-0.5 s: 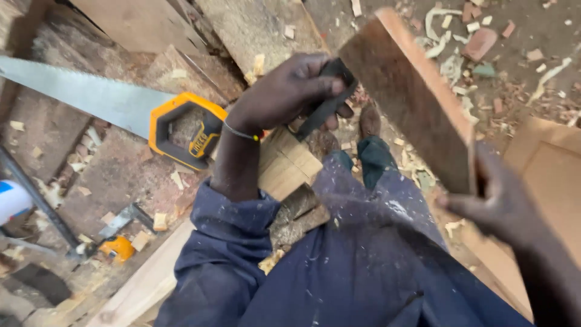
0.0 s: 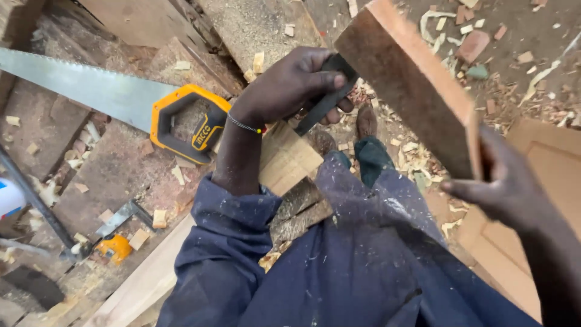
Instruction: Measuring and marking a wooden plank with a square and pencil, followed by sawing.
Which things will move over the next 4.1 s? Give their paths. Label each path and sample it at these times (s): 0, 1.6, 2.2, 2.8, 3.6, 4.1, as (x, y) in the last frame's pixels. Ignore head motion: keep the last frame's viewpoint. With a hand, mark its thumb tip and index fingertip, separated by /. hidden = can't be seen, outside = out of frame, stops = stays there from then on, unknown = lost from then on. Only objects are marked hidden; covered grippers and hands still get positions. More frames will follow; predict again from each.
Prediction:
left hand: (345, 84)/(344, 90) (318, 100)/(332, 100) (278, 124)/(292, 123) (350, 101)/(356, 103) (305, 135)/(319, 144) (342, 126)/(353, 125)
right hand: (442, 192)/(448, 146) outside/(568, 129) (432, 168)/(444, 131) (514, 168)/(487, 164) (455, 185)/(445, 168) (464, 183)/(465, 161)

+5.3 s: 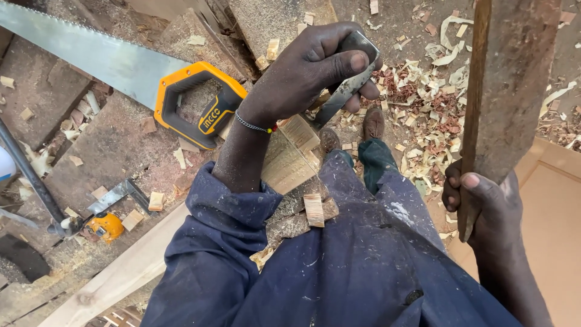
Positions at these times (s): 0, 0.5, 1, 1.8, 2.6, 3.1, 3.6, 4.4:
left hand: (369, 59)/(368, 65) (373, 69)/(373, 75) (379, 75)/(384, 79) (373, 87)/(376, 90) (315, 101)/(333, 107) (376, 79)/(381, 79) (388, 101)/(394, 102) (375, 112)/(383, 112)
right hand: (467, 180)/(469, 147) (501, 195)/(499, 169) (434, 210)/(458, 140) (513, 175)/(505, 128) (510, 180)/(503, 149) (544, 179)/(543, 144) (459, 220)/(470, 151) (483, 214)/(485, 168)

